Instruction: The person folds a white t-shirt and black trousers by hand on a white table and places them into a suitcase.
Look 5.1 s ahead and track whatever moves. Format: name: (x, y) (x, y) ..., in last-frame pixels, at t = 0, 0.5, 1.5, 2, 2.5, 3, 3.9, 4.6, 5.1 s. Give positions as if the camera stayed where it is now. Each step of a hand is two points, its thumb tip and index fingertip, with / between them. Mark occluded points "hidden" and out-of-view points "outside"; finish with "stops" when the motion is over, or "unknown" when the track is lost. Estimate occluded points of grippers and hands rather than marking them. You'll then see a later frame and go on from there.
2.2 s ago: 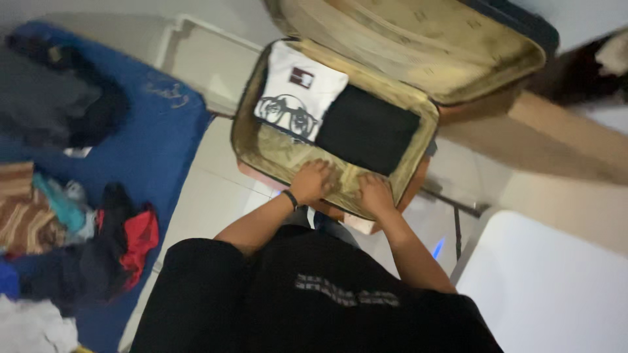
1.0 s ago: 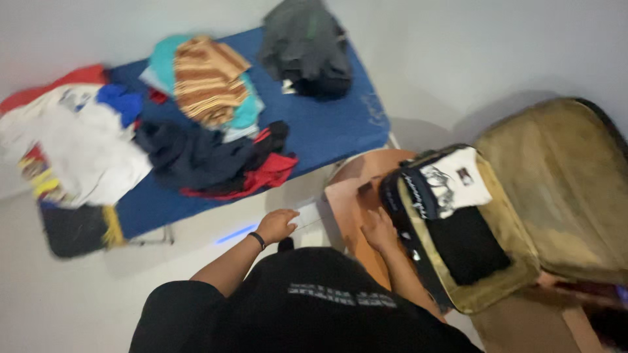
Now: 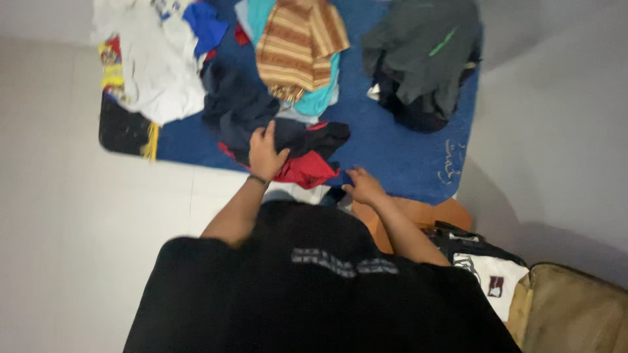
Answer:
light blue jeans: (299, 115) (299, 115) hidden hidden hidden hidden (320, 65) (299, 47) (348, 108)
navy blue garment: (240, 108) (243, 98) (228, 67) (235, 51) (237, 75) (218, 66) stops
black and red garment: (306, 157) (306, 157) (296, 133) (287, 135) (296, 139) (287, 140) (298, 155) stops
brown striped garment: (299, 47) (299, 47) (299, 47) (299, 47) (299, 47) (299, 47) (277, 44) (265, 82) (286, 68)
turquoise garment: (319, 96) (319, 96) (319, 96) (319, 96) (319, 96) (319, 96) (271, 97) (249, 23) (264, 17)
left hand: (287, 151)/(271, 123) (273, 108)/(269, 104) (227, 91)/(218, 84) (228, 65)/(230, 52) (242, 125)/(239, 123) (262, 120)/(274, 126) (254, 74)/(253, 60) (244, 108)/(230, 92) (263, 94)/(252, 71)
right hand: (344, 188)/(348, 170) (333, 160)/(339, 144) (379, 86)/(380, 89) (290, 142)/(301, 116) (298, 145)/(300, 146) (303, 129)/(303, 126) (312, 95)/(315, 91) (313, 75)/(318, 63) (395, 121)/(397, 97)

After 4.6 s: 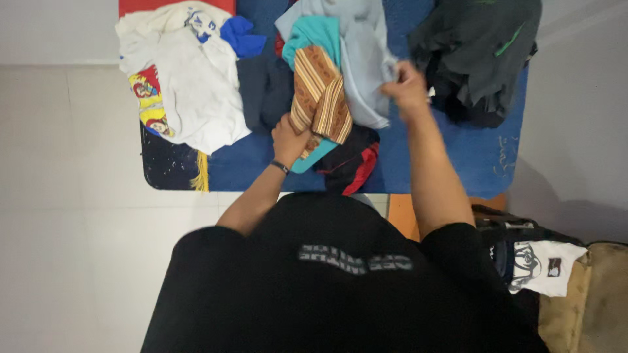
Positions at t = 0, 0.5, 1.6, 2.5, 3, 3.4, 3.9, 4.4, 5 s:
light blue jeans: (363, 59) (448, 128) (454, 267) outside outside outside outside outside outside
brown striped garment: (320, 96) (337, 78) (349, 86) (349, 86) hidden hidden hidden hidden hidden
turquoise garment: (314, 41) (332, 34) (348, 160) (348, 160) hidden hidden hidden hidden hidden
left hand: (309, 129)/(290, 114) (328, 113)/(311, 89) (430, 199)/(450, 210) (455, 302)/(451, 303) outside outside outside outside outside
right hand: (385, 89)/(390, 76) (526, 148)/(519, 121) outside/(521, 324) outside outside outside outside outside outside

